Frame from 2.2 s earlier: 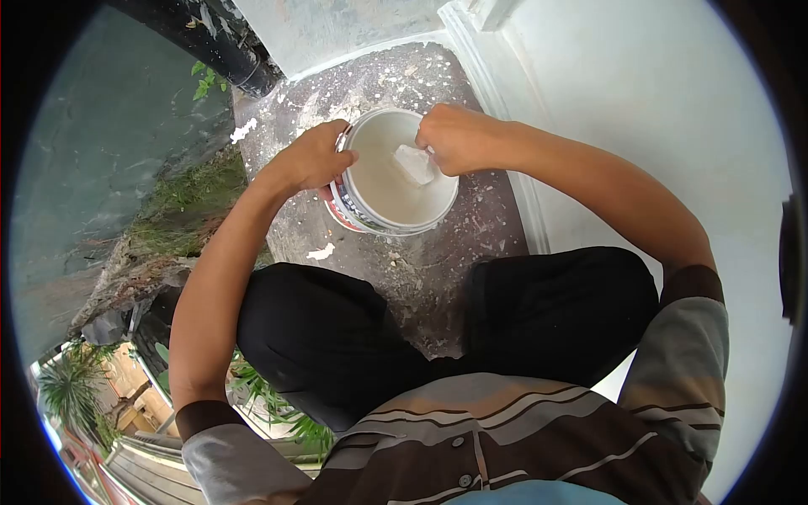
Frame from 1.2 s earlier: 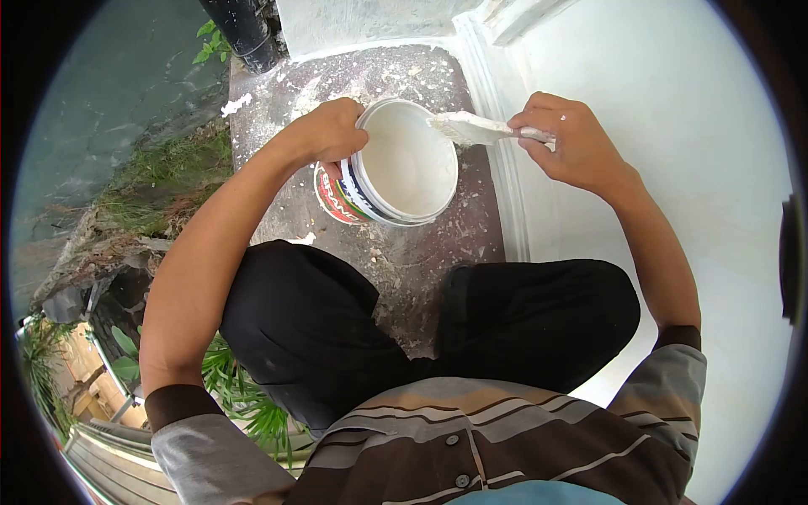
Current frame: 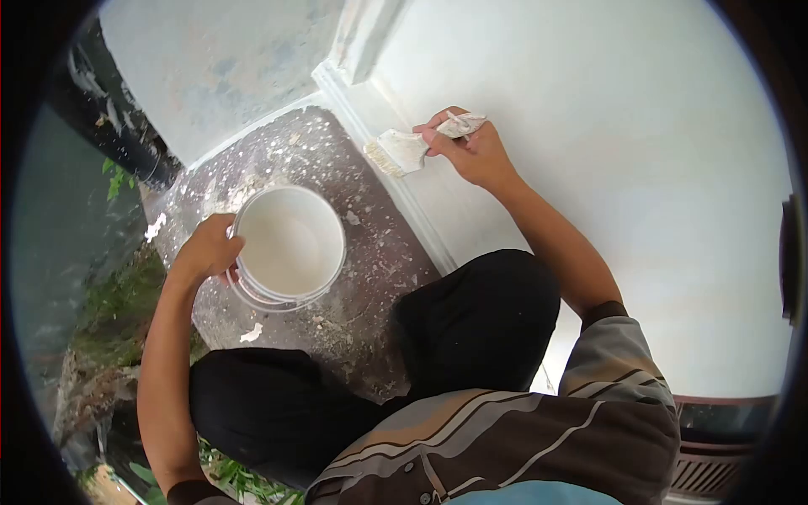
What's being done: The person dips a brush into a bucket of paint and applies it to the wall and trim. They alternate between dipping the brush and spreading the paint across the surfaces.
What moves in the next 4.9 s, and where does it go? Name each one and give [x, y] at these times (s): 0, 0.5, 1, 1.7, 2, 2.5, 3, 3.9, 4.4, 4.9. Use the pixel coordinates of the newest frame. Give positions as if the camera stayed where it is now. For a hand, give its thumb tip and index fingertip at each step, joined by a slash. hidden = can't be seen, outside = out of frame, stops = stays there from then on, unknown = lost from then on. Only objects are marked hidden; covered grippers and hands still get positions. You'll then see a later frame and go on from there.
white paintbrush: [417, 144] hidden [508, 174] [567, 215] [680, 190] [621, 133] [702, 135] hidden hidden [630, 191]
left hand: [237, 241]/[247, 237] [242, 236]/[250, 227] [237, 241]/[244, 235] [239, 237]/[246, 229] [238, 238]/[247, 228] [240, 239]/[247, 229] [240, 232]/[250, 227] [244, 231]/[250, 220] [241, 234]/[251, 229] [241, 234]/[250, 229]

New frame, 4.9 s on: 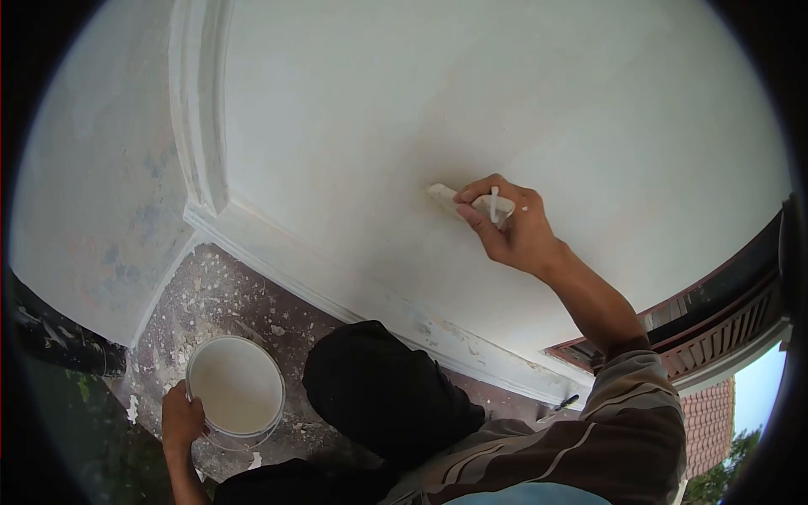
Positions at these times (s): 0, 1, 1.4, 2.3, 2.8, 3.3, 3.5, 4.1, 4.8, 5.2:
white paint bucket: [235, 388] [231, 389] [229, 391] [228, 392] [229, 390] [227, 390] [229, 389] [221, 399] [228, 381] [228, 383]
white paintbrush: [465, 205] [526, 126] [315, 271] [345, 183] [324, 130] [296, 190] [288, 212] [270, 265] [229, 356] [225, 358]
left hand: [194, 399]/[199, 391] [191, 401]/[194, 393] [189, 404]/[192, 397] [189, 404]/[193, 400] [190, 404]/[193, 401] [187, 403]/[191, 401] [189, 403]/[192, 400] [182, 411]/[178, 406] [192, 388]/[189, 388] [192, 387]/[191, 388]
right hand: [475, 209]/[480, 199] [512, 125]/[524, 117] [324, 269]/[318, 267] [339, 193]/[340, 188] [296, 177]/[290, 176] outside [278, 63]/[267, 58] [278, 273]/[267, 266] [229, 354]/[226, 345] [225, 359]/[225, 350]

